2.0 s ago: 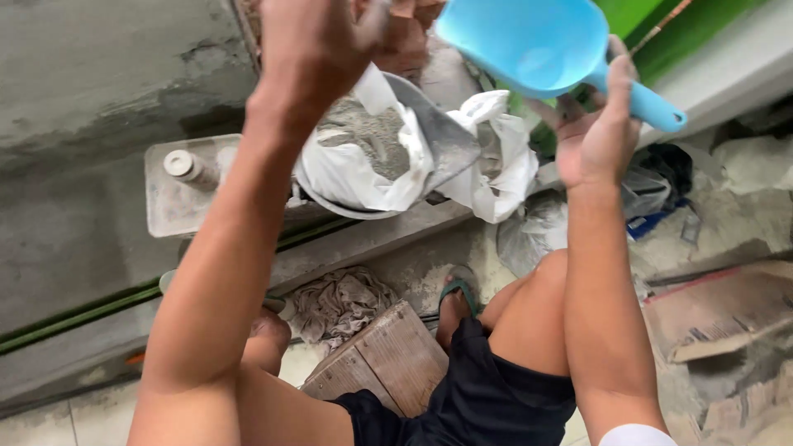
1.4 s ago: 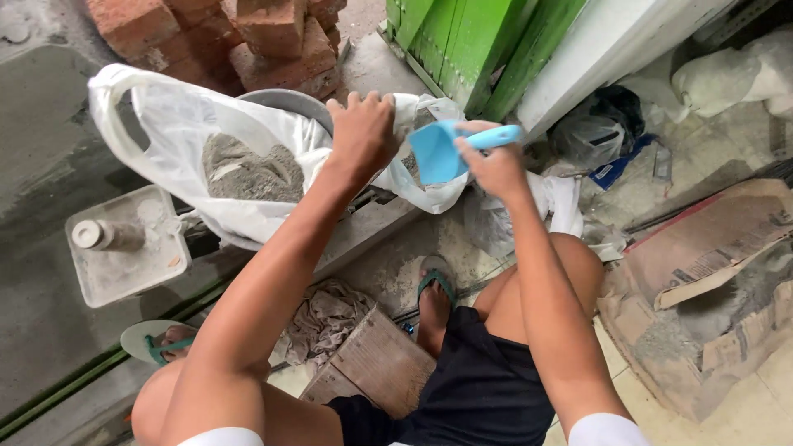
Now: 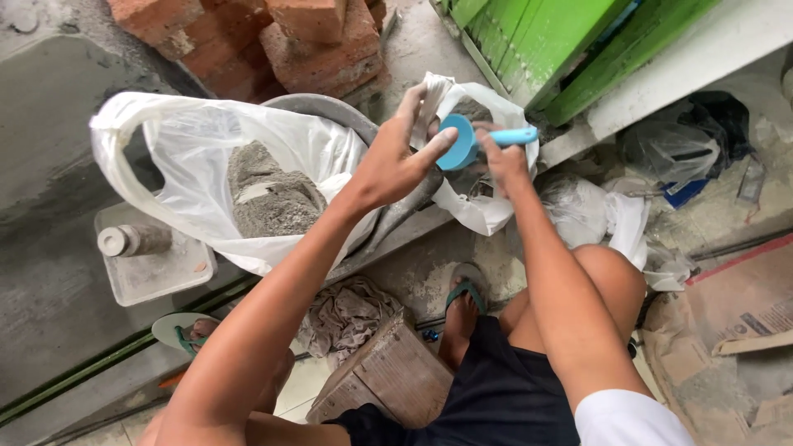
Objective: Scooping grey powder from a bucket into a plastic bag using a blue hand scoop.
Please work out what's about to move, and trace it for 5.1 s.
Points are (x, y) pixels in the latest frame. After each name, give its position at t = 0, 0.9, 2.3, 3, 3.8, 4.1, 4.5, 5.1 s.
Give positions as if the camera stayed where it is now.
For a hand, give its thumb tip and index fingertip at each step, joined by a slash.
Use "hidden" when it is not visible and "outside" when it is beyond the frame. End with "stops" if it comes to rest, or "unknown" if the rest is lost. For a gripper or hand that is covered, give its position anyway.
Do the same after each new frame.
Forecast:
blue hand scoop: (468, 140) (484, 155) (464, 77) (293, 193) (301, 201) (318, 175) (338, 125) (474, 81)
large white plastic bag: (248, 180) (248, 180) (253, 190) (203, 235) (264, 200) (271, 190) (248, 195) (263, 184)
small white plastic bag: (481, 161) (463, 151) (439, 250) stops
left hand: (456, 131)/(438, 87) (450, 134)/(436, 90) (366, 255)/(357, 222) (351, 306)/(374, 282) (372, 306)/(366, 266) (345, 270)/(353, 256) (275, 238)/(293, 251) (344, 286)/(319, 261)
right hand: (477, 132)/(472, 127) (453, 147)/(466, 164) (578, 74)/(541, 45) (324, 211)/(309, 164) (342, 216)/(338, 158) (362, 189)/(373, 126) (417, 149)/(430, 88) (600, 120)/(595, 59)

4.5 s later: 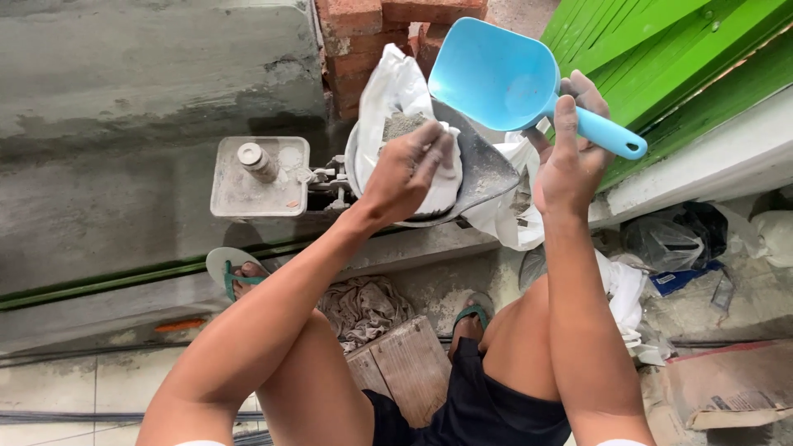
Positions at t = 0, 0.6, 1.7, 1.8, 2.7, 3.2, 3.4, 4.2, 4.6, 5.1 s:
blue hand scoop: (514, 84) (582, 97) (544, 186) (533, 187) (519, 186) (512, 192) (522, 183) (509, 191) stops
small white plastic bag: (518, 208) (518, 208) (521, 184) (518, 183) (525, 185) (517, 191) (511, 192) (511, 190) (514, 175) (517, 172)
left hand: (446, 142)/(448, 158) (504, 166)/(485, 152) (519, 217)/(485, 217) (502, 211)/(479, 216) (469, 210)/(453, 215) (463, 220)/(451, 213) (461, 228)/(448, 222) (466, 237)/(465, 223) (476, 234)/(477, 219) (482, 206)/(477, 205)
right hand: (567, 101)/(575, 78) (660, 127)/(654, 105) (534, 196)/(535, 179) (525, 200)/(529, 184) (502, 192)/(511, 172) (521, 179)/(517, 179) (541, 176)/(536, 178) (530, 184)/(529, 189) (523, 189)/(519, 187) (530, 189)/(523, 193)

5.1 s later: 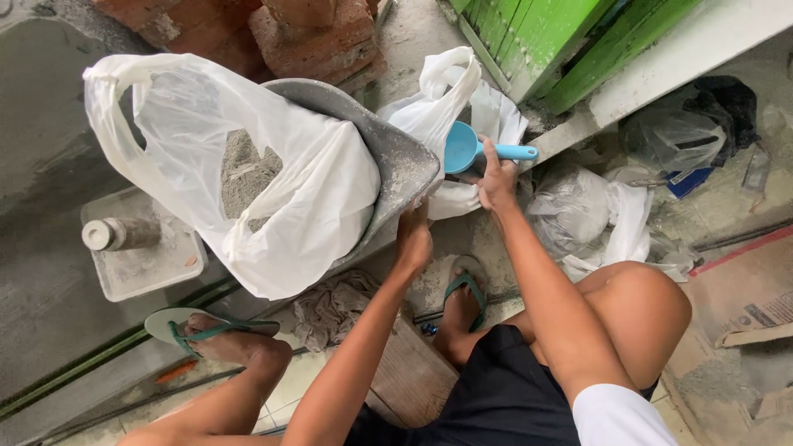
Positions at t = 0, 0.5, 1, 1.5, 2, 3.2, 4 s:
blue hand scoop: (465, 147) (479, 134) (603, 92) (439, 44) (388, 108) (207, 273) (413, 61)
large white plastic bag: (248, 173) (248, 173) (248, 173) (248, 173) (286, 196) (215, 179) (238, 192)
small white plastic bag: (456, 134) (457, 152) (446, 208) stops
left hand: (424, 193)/(425, 183) (416, 215)/(402, 208) (474, 341)/(458, 289) (344, 308)/(318, 237) (291, 308)/(279, 231) (289, 308)/(247, 272) (293, 222)/(308, 186)
right hand: (487, 139)/(483, 141) (518, 129)/(508, 130) (704, 95)/(667, 96) (573, 55)/(539, 31) (501, 90)/(464, 61) (244, 308)/(198, 242) (546, 96)/(548, 20)

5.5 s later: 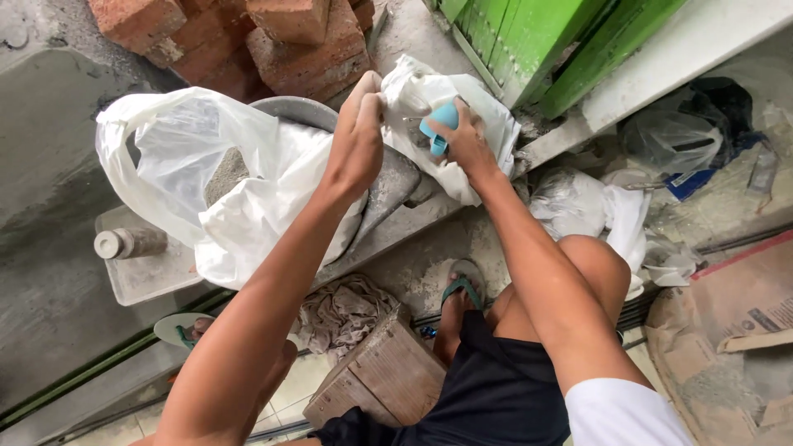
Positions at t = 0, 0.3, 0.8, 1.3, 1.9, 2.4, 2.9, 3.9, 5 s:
blue hand scoop: (440, 125) (429, 151) (447, 153) (479, 127) (474, 123) (494, 121) (514, 119) (487, 128) (522, 37)
large white plastic bag: (223, 186) (223, 186) (223, 186) (223, 186) (223, 186) (223, 186) (223, 186) (223, 186) (246, 194)
small white plastic bag: (446, 126) (454, 140) (469, 151) (490, 159) (467, 183) (453, 202) (440, 200) (454, 184) (395, 232)
left hand: (374, 95)/(379, 112) (380, 106)/(383, 114) (453, 90)/(434, 121) (481, 139)/(443, 156) (487, 151)/(443, 163) (488, 164)/(461, 166) (485, 142)/(480, 126) (443, 81)/(455, 73) (275, 232)/(233, 184)
right hand: (443, 155)/(428, 125) (431, 172)/(422, 152) (450, 186)/(436, 169) (468, 155)/(465, 130) (461, 174)/(463, 155) (465, 203)/(470, 183) (455, 175)/(466, 152) (531, 121)/(507, 110) (680, 74)/(612, 5)

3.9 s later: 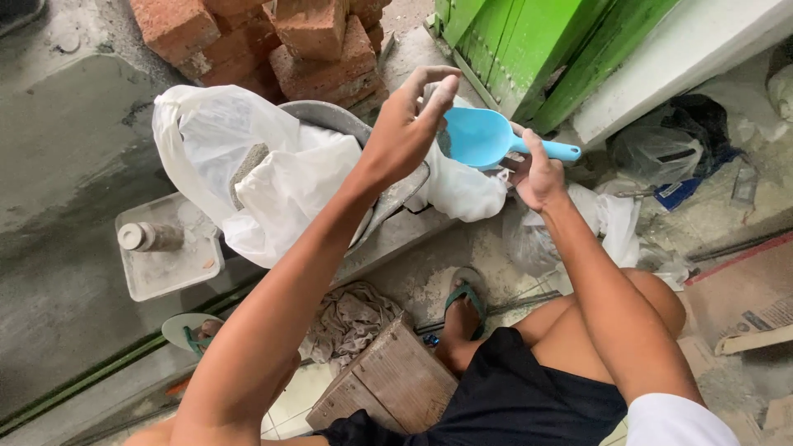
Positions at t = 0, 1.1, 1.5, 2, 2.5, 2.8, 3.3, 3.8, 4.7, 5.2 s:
blue hand scoop: (487, 139) (521, 39) (364, 100) (347, 115) (309, 179) (265, 218) (270, 202) (537, 52) (478, 164) (483, 149)
large white plastic bag: (258, 171) (273, 183) (254, 193) (283, 196) (266, 201) (260, 203) (261, 193) stops
small white plastic bag: (461, 176) (409, 216) (409, 216) (409, 216) (409, 216) (409, 216) (409, 216) (409, 216) (468, 151) (468, 171)
left hand: (453, 82)/(461, 80) (304, 209)/(265, 170) (342, 268)/(345, 213) (264, 266)/(262, 240) (268, 261)/(260, 256) (256, 261)/(250, 251) (218, 196)/(181, 163) (295, 159)/(267, 119) (471, 57)/(484, 69) (452, 116)/(480, 107)
right hand: (527, 131)/(505, 123) (649, 60)/(593, 15) (480, 99)/(443, 55) (448, 103)/(408, 66) (351, 167)/(339, 132) (301, 247)/(276, 211) (310, 238)/(289, 207) (633, 100)/(634, 32) (472, 177)/(464, 155) (490, 145)/(485, 132)

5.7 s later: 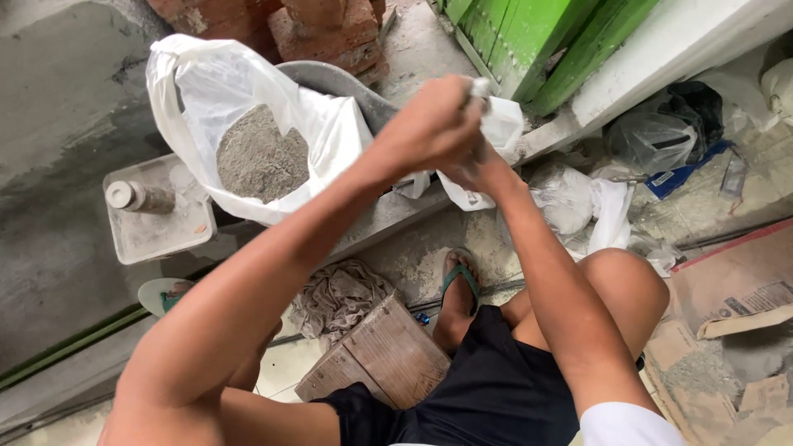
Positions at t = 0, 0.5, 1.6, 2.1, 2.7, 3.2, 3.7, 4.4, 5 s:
blue hand scoop: hidden hidden hidden (464, 157) (501, 121) (542, 79) (572, 38) (362, 74) (309, 126)
large white plastic bag: (258, 139) (258, 139) (258, 139) (258, 139) (258, 139) (258, 139) (258, 139) (243, 148) (221, 175)
small white plastic bag: (483, 155) (446, 158) (413, 186) (415, 179) (445, 141) (455, 121) (448, 124) (409, 185) (409, 185)
left hand: (479, 104)/(478, 136) (460, 124)/(459, 145) (429, 137)/(433, 154) (431, 101)/(433, 121) (474, 25)/outside outside outside (332, 208)/(338, 198) (368, 245)/(382, 197)
right hand: (463, 136)/(468, 143) (454, 152)/(459, 149) (462, 127)/(448, 141) (472, 117)/(463, 132) (541, 111)/(525, 113) (625, 82)/(587, 87) (667, 59)/(616, 41) (460, 50)/(399, 41) (334, 109)/(341, 72)

